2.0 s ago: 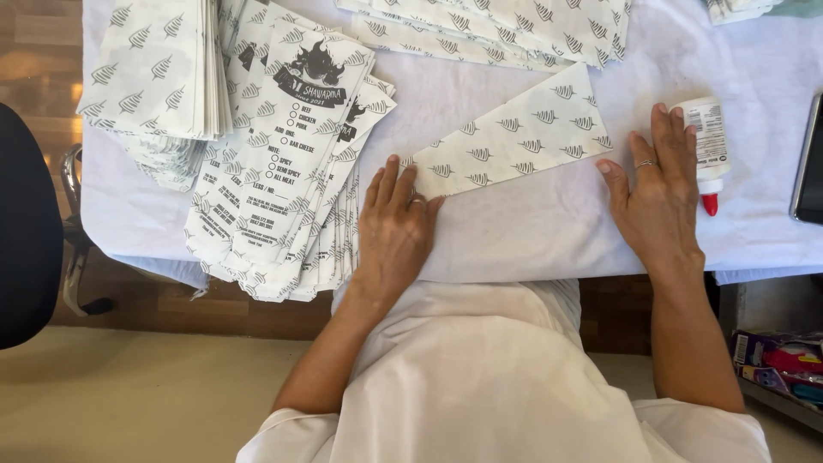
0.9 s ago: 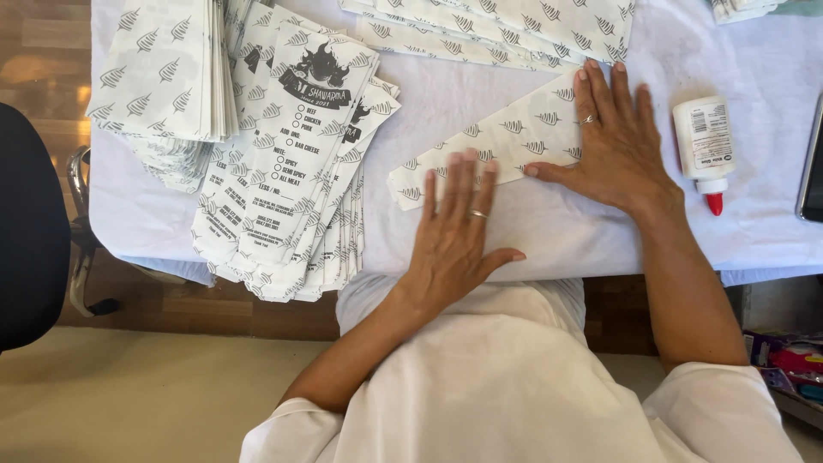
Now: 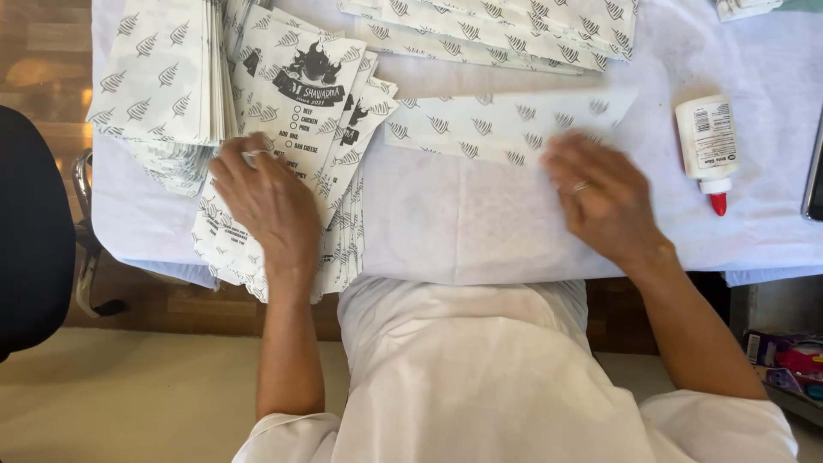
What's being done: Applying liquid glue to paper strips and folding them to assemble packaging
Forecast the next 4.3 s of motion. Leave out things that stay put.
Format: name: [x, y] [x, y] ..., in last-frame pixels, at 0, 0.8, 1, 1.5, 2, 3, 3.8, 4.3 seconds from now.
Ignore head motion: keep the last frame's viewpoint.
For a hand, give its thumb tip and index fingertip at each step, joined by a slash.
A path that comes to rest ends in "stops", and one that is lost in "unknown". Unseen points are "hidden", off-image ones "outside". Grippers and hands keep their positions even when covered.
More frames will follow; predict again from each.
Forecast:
white glue bottle with red tip: [709, 145] [735, 146] [649, 171] [620, 163] [697, 159] [480, 170] [681, 146] [681, 146]
tapered printed paper sleeve: [512, 126] [511, 146] [512, 145] [513, 147] [515, 149] [503, 132] [501, 149] [503, 153]
left hand: [269, 156]/[258, 140] [471, 190]/[467, 161] [458, 190]/[463, 174] [454, 156]/[440, 158] [454, 148]/[439, 155] [445, 150]/[442, 159] [429, 195]/[429, 196] [432, 198]/[454, 187]
right hand: [553, 176]/[546, 162] [725, 153]/[780, 116] [637, 188]/[691, 166] [608, 173]/[648, 160] [689, 164]/[731, 160] [483, 183]/[510, 159] [573, 171]/[567, 177] [570, 174]/[564, 179]

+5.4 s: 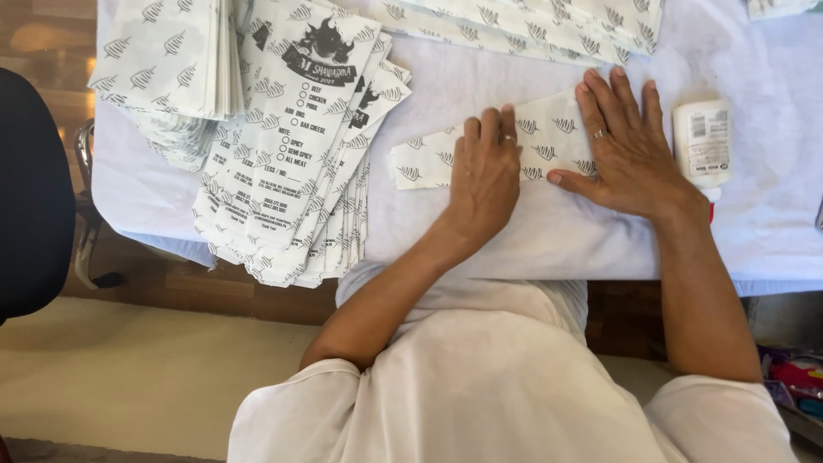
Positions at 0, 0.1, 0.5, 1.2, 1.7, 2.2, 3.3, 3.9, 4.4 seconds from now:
white glue bottle with red tip: [703, 148] [703, 148] [703, 148] [703, 148] [703, 148] [703, 148] [703, 148] [698, 137] [679, 121]
tapered printed paper sleeve: [514, 147] [516, 141] [512, 140] [523, 132] [515, 193] [300, 85] [293, 89] stops
tapered printed paper sleeve: hidden hidden hidden hidden hidden hidden [515, 44] [529, 94] [531, 93]
left hand: [513, 141]/[504, 103] [513, 146]/[497, 105] [409, 177]/[384, 138] [514, 218]/[510, 150] [444, 224]/[477, 216] [291, 115]/[261, 76] [424, 61]/[421, 30] [484, 138]/[483, 113] [472, 97]/[457, 118]
right hand: [553, 175]/[580, 82] [553, 174]/[581, 80] [554, 174]/[595, 70] [535, 237]/[577, 146] [619, 202]/[640, 138] [585, 222]/[604, 187] [603, 76]/[588, 64] [676, 153]/[710, 140] [651, 137]/[701, 121]

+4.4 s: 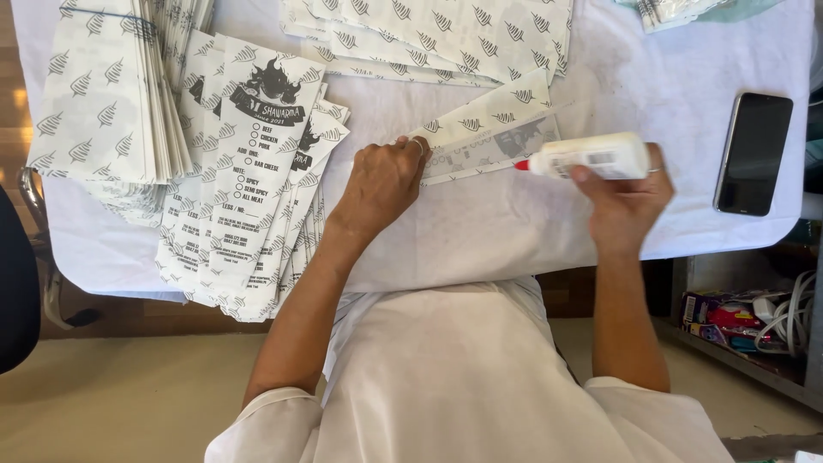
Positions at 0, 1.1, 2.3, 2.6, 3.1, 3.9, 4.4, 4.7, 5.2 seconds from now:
white glue bottle with red tip: [592, 158] [557, 151] [643, 135] stops
tapered printed paper sleeve: [469, 139] [469, 137] [468, 137] [466, 136] [465, 164] [467, 179] [465, 226] [483, 232] [253, 149]
tapered printed paper sleeve: hidden hidden hidden hidden hidden hidden hidden [460, 36] [463, 162]
left hand: [418, 147]/[408, 165] [416, 134]/[399, 153] [403, 166]/[428, 146] [435, 168]/[434, 146] [428, 189]/[434, 160] [474, 265]/[454, 192] [448, 257]/[437, 217] [443, 267]/[452, 267] [213, 159]/[218, 128]
right hand: [573, 170]/[611, 154] [547, 158]/[576, 146] [648, 118]/[662, 102] [499, 174]/[506, 142] [538, 188]/[562, 140] [509, 187]/[550, 120] [482, 78]/[485, 27] [509, 94]/[504, 61] [543, 167]/[549, 136]

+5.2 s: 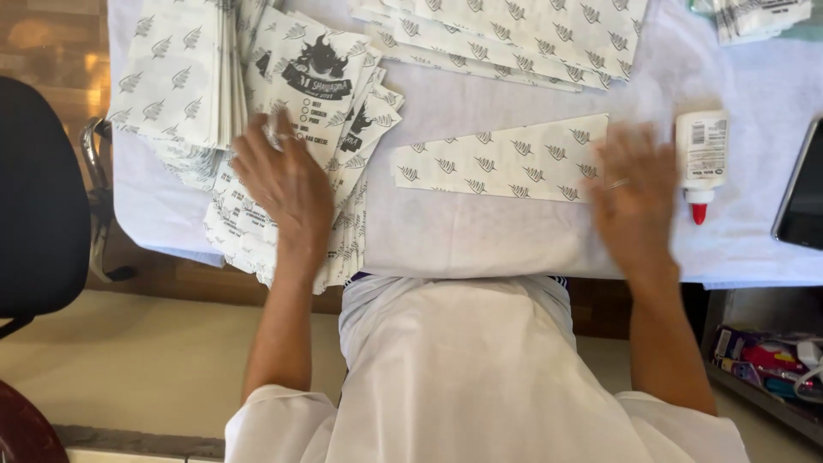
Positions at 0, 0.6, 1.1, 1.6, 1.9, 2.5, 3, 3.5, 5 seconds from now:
white glue bottle with red tip: [702, 156] [729, 160] [708, 177] [597, 194] [606, 183] [680, 182] [511, 182] [499, 170] [682, 165]
tapered printed paper sleeve: [508, 162] [511, 163] [512, 158] [513, 155] [513, 155] [520, 156] [508, 151] [503, 148] [496, 236]
left hand: [269, 135]/[279, 105] [480, 199]/[483, 170] [490, 186]/[488, 175] [481, 179]/[484, 170] [475, 155]/[475, 149] [476, 141]/[473, 156] [473, 136]/[471, 150] [487, 141]/[461, 155] [476, 254]/[487, 223]
right hand: [591, 174]/[601, 143] [707, 164]/[735, 150] [696, 187]/[739, 170] [582, 206]/[619, 190] [593, 197]/[628, 184] [669, 186]/[708, 183] [502, 193]/[531, 179] [498, 180]/[523, 165] [535, 79]/[553, 21]

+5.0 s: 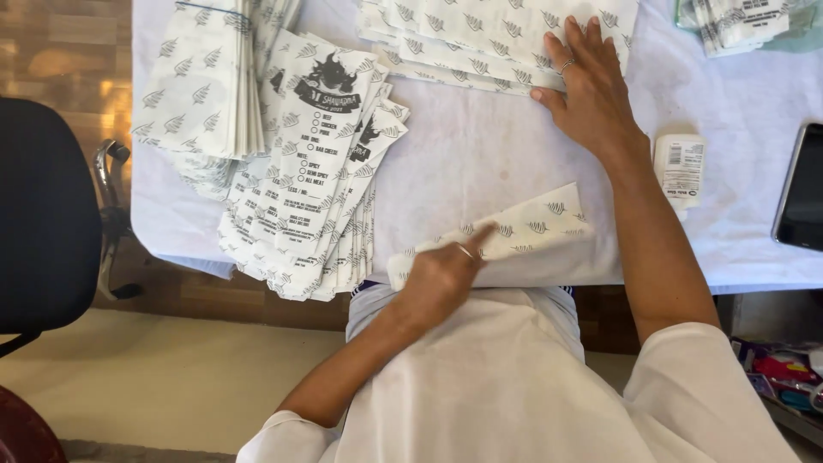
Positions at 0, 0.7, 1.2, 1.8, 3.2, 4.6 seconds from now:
white glue bottle with red tip: [679, 171] [679, 171] [701, 177] [627, 178] [472, 178] [696, 166]
tapered printed paper sleeve: [502, 238] [298, 142] [298, 149] stops
tapered printed paper sleeve: hidden [522, 158] [522, 156] [523, 156] [524, 139] [509, 165]
left hand: [482, 257]/[493, 225] [280, 149]/[296, 147] [477, 182]/[476, 177] [464, 160]/[459, 168] [457, 147]/[451, 162] [527, 250]/[512, 181]
right hand: [534, 91]/[549, 38] [665, 172]/[690, 142] [702, 179]/[728, 173] [617, 183]/[655, 176] [470, 186]/[496, 172] [571, 186]/[615, 133]

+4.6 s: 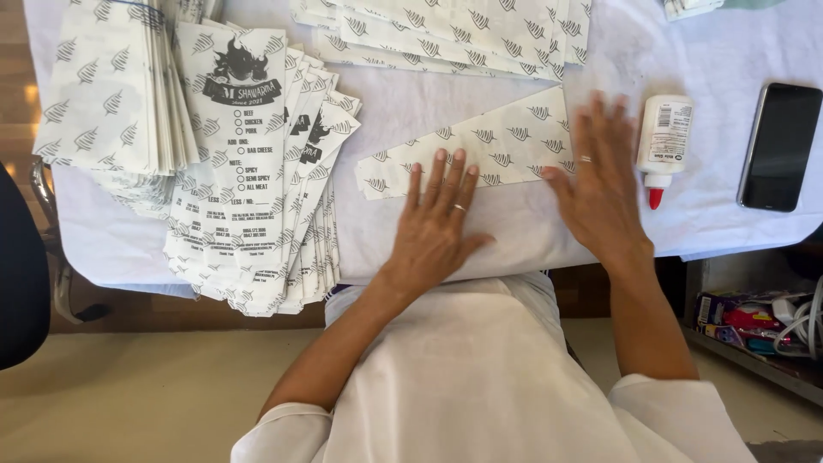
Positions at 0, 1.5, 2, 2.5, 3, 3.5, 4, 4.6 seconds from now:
white glue bottle with red tip: [665, 140] [665, 140] [666, 137] [637, 150] [621, 143] [654, 140] [483, 157] [540, 132]
tapered printed paper sleeve: [473, 149] [257, 142] [250, 149] stops
tapered printed paper sleeve: hidden [455, 164] [461, 160] [488, 133] [489, 132] [490, 133] [475, 129] [478, 130]
left hand: [498, 238]/[476, 168] [210, 148]/[205, 111] [428, 197]/[426, 174] [439, 160]/[427, 162] [434, 134]/[426, 135] [434, 133]/[426, 140] [428, 129]/[425, 139] [443, 167]/[437, 145]
right hand: [538, 169]/[580, 109] [513, 181]/[494, 176] [638, 150]/[713, 121] [618, 163]/[663, 143] [602, 150]/[639, 137] [641, 141]/[676, 134] [474, 167]/[498, 152] [545, 132]/[566, 118]

